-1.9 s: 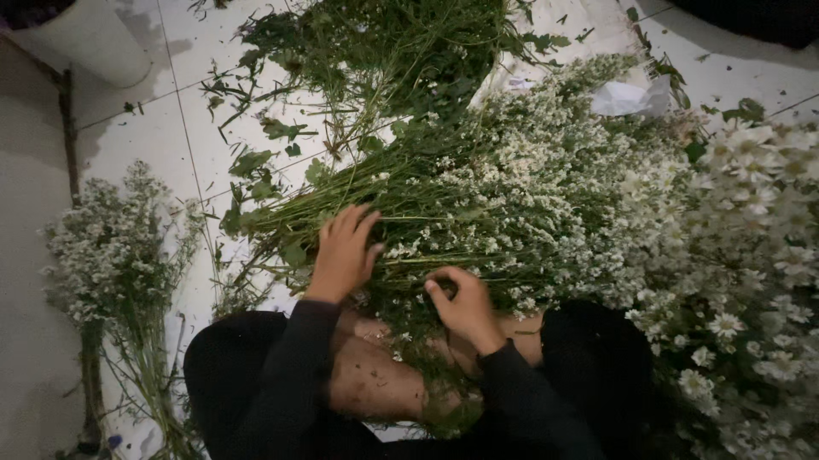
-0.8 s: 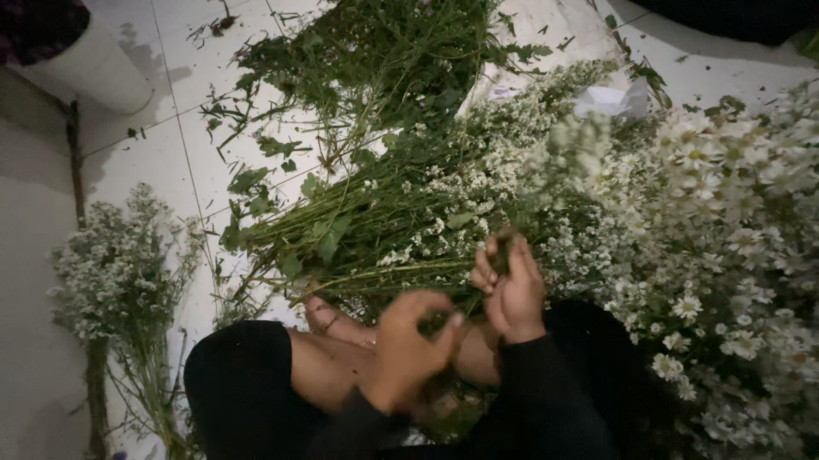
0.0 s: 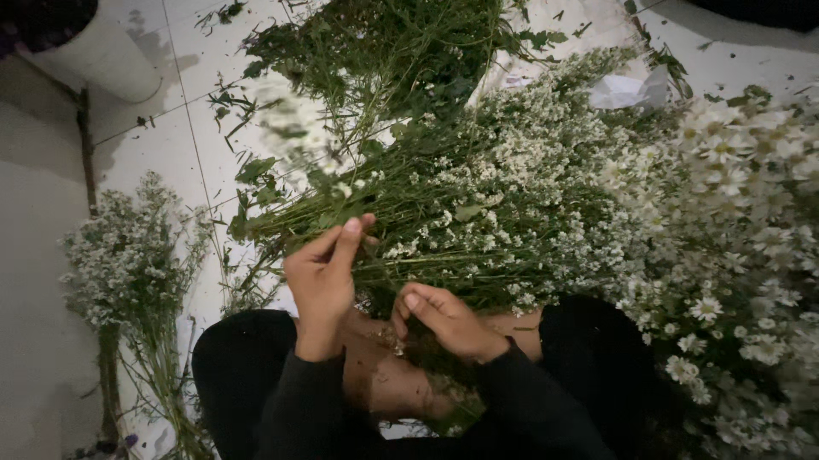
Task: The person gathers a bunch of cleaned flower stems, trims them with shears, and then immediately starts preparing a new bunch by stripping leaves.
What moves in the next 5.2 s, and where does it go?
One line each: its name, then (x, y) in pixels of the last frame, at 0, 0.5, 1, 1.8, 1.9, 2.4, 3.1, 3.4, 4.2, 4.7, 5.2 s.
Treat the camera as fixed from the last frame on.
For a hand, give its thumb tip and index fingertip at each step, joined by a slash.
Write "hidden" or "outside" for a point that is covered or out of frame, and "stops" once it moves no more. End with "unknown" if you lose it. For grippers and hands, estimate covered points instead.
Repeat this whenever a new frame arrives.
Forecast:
small white flower sprig: (326, 172) (68, 168) hidden hidden hidden hidden hidden hidden hidden hidden hidden
large branching white flower stem: hidden hidden hidden (506, 253) (506, 247) (499, 227) (498, 145) (503, 168) (181, 128) (488, 160) (475, 159)
thin white flower sprig: hidden hidden hidden hidden hidden hidden hidden (493, 228) (492, 238) (496, 246) (509, 256)
left hand: (356, 218)/(366, 222) (153, 209)/(175, 204) outside (355, 262)/(358, 257) (347, 255)/(353, 249) (241, 241)/(262, 244) (197, 306)/(212, 286) (271, 322)/(286, 308) (151, 309)/(158, 296) (381, 365)/(393, 374) (360, 323)/(376, 334)
right hand: (403, 298)/(395, 321) (397, 342)/(390, 355) (407, 348)/(391, 335) (416, 301)/(419, 303) (420, 299)/(422, 299) (444, 271)/(451, 256) (459, 257)/(469, 222) (481, 251)/(467, 238) (476, 247)/(474, 239) (485, 252)/(467, 222) (430, 234)/(431, 219)

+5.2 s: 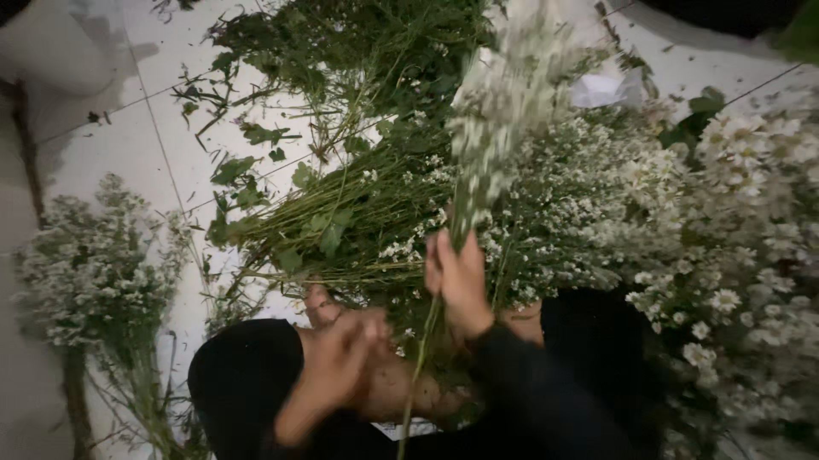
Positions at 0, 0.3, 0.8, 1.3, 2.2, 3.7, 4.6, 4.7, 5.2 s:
large branching white flower stem: (484, 160) (409, 128) (403, 140) (314, 250) (318, 261) (319, 255) (317, 261) (318, 257) (302, 262)
left hand: (374, 328)/(387, 338) (347, 239)/(364, 230) (367, 262)/(383, 257) (406, 269)/(392, 305) (408, 279)/(372, 307) (399, 282)/(380, 304) (400, 272)/(372, 294) (407, 283)/(389, 285) (389, 281)/(390, 260)
right hand: (441, 235)/(439, 220) (403, 233)/(428, 198) (430, 202)/(448, 191) (426, 300)/(433, 274) (422, 312)/(421, 318) (452, 319)/(452, 322) (427, 308)/(419, 293) (412, 301)/(413, 296) (430, 290)/(419, 275)

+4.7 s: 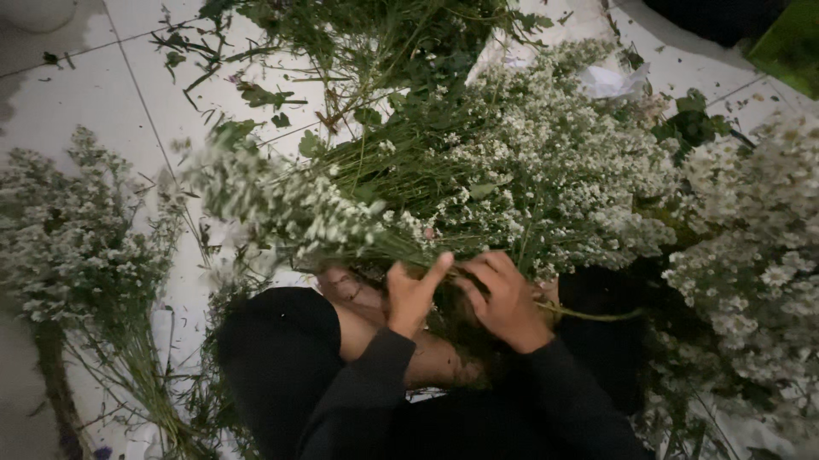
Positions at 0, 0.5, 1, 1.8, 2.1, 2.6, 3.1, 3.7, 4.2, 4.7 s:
large branching white flower stem: (358, 230) (354, 234) (353, 237) (350, 230) (344, 233) (336, 240) (347, 234) (346, 230) (356, 233) (314, 234)
left hand: (451, 259)/(422, 260) (452, 257)/(435, 236) (454, 242)/(450, 255) (417, 235)/(385, 270) (413, 231)/(370, 271) (393, 234)/(390, 271) (403, 253)/(403, 217) (435, 288)/(395, 209) (465, 271)/(449, 233) (426, 241)/(401, 214)
right hand: (461, 277)/(460, 271) (494, 266)/(482, 251) (460, 276)/(452, 267) (498, 300)/(497, 301) (495, 277)/(500, 288) (521, 291)/(511, 266) (485, 273)/(477, 275) (513, 268)/(499, 282) (471, 283)/(462, 287) (519, 293)/(515, 289)

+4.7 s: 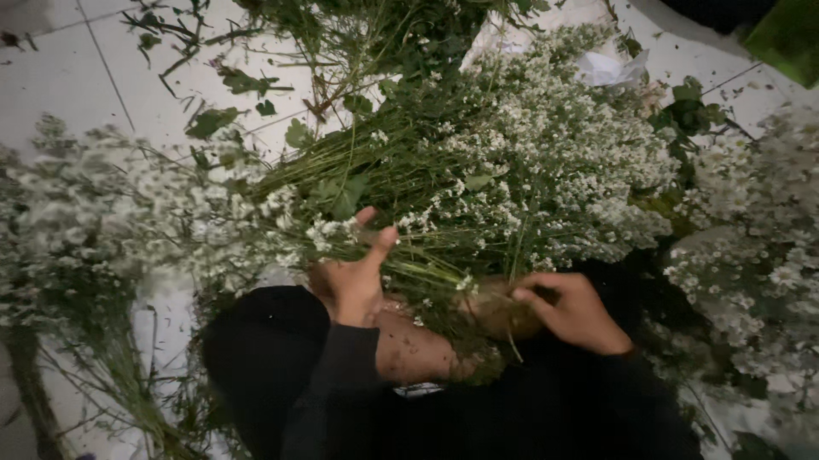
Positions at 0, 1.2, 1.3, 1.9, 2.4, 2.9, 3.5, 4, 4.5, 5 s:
large branching white flower stem: (301, 233) (245, 236) (243, 236) (242, 231) (224, 246) (223, 253) (291, 238) (360, 183) (373, 215) (374, 243)
left hand: (420, 239)/(394, 210) (288, 222)/(317, 224) (285, 221)/(315, 226) (271, 218)/(297, 218) (256, 226)/(263, 228) (254, 237)/(280, 231) (359, 224)/(356, 190) (438, 297)/(447, 278) (466, 292)/(464, 272) (461, 289)/(463, 296)
right hand: (516, 291)/(512, 286) (430, 304)/(450, 325) (447, 314)/(461, 338) (531, 368)/(543, 390) (588, 334)/(583, 362) (542, 323)/(536, 327) (542, 317)/(543, 284) (538, 327)/(532, 307) (522, 353)/(523, 312) (475, 303)/(465, 290)

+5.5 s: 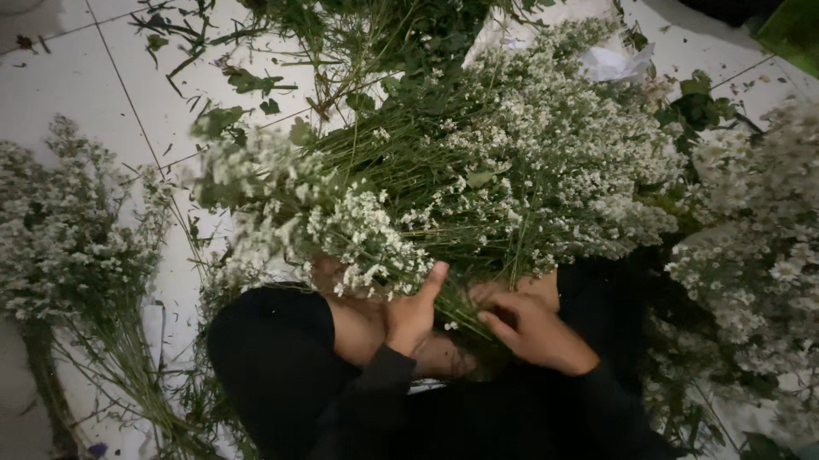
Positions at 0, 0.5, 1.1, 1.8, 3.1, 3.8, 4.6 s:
large branching white flower stem: (365, 240) (366, 234) (363, 239) (359, 243) (356, 245) (346, 249) (418, 151)
left hand: (444, 263)/(421, 310) (448, 261)/(442, 314) (468, 281)/(454, 305) (460, 269)/(444, 309) (460, 280)/(455, 257) (438, 264)/(413, 305) (514, 381)/(508, 346)
right hand: (481, 313)/(480, 314) (456, 300)/(462, 295) (464, 296)/(463, 290) (473, 302)/(482, 304) (480, 290)/(479, 282) (493, 316)/(494, 312) (531, 350)/(521, 326)

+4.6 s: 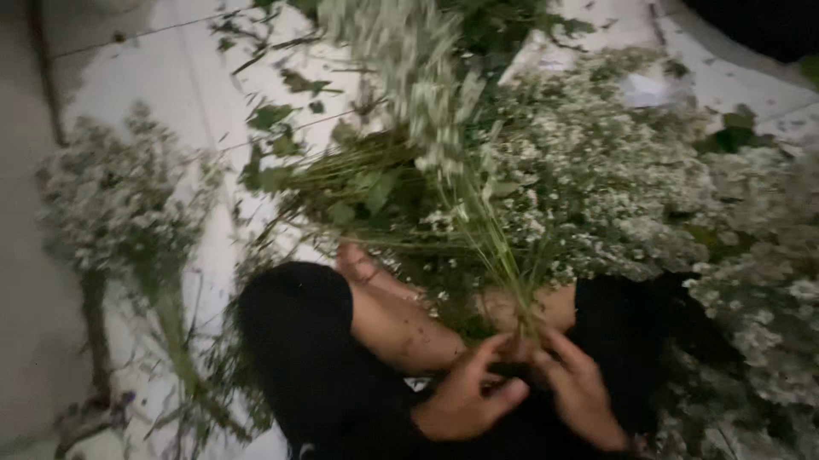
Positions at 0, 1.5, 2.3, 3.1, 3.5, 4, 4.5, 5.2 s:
large branching white flower stem: (442, 147) (118, 222) stops
leafy white flower stem: hidden (523, 228) (554, 204) (458, 129) (371, 200) (371, 214) (215, 204) (330, 179)
left hand: (513, 372)/(511, 342) (421, 227)/(416, 228) (398, 214)/(391, 222) (483, 331)/(463, 279) (414, 194)/(444, 228) (415, 193)/(423, 250) (286, 189)/(305, 206) (341, 191)/(379, 185)
right hand: (534, 351)/(527, 330) (478, 260)/(487, 242) (506, 251)/(514, 243) (478, 265)/(469, 274) (468, 304)/(457, 287) (438, 287)/(430, 302) (512, 358)/(523, 390) (439, 318)/(424, 309)

